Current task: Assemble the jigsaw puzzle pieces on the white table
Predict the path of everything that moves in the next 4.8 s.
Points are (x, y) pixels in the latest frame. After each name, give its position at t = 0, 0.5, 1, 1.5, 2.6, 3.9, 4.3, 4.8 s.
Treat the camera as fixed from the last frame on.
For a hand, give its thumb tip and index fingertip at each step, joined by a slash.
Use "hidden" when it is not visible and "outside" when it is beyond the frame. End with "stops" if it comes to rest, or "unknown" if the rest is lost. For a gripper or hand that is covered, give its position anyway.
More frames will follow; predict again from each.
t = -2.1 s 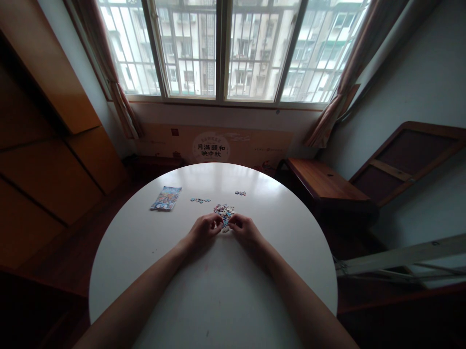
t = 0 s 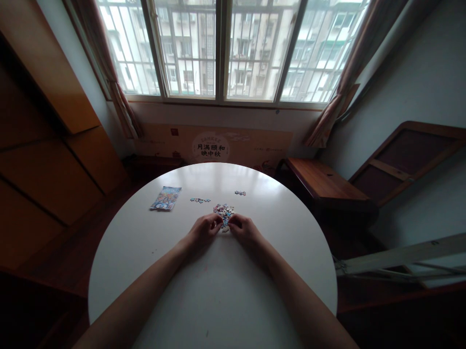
small jigsaw puzzle piece: hidden hidden hidden hidden (229, 224) (245, 210) (247, 202) (247, 195)
right hand: (230, 225)/(228, 225) (230, 225)/(228, 225) (230, 225)/(228, 225) (230, 225)/(227, 225) (229, 224)/(228, 224) (247, 214)/(244, 214) (243, 211)/(247, 205) (244, 204)/(247, 196)

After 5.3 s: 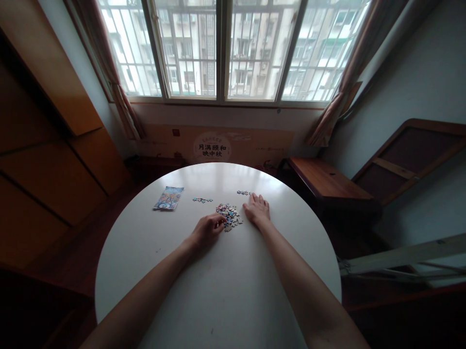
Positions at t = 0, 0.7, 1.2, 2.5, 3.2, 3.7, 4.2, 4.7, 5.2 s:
small jigsaw puzzle piece: hidden hidden hidden (234, 212) (237, 212) (231, 218) (228, 220) (233, 219) (233, 220)
right hand: (246, 203)/(251, 195) (246, 204)/(251, 194) (256, 203)/(253, 201) (233, 223)/(231, 213) (239, 216)/(236, 211) (232, 222)/(231, 218) (231, 223)/(230, 219) (235, 220)/(233, 220) (234, 222)/(232, 221)

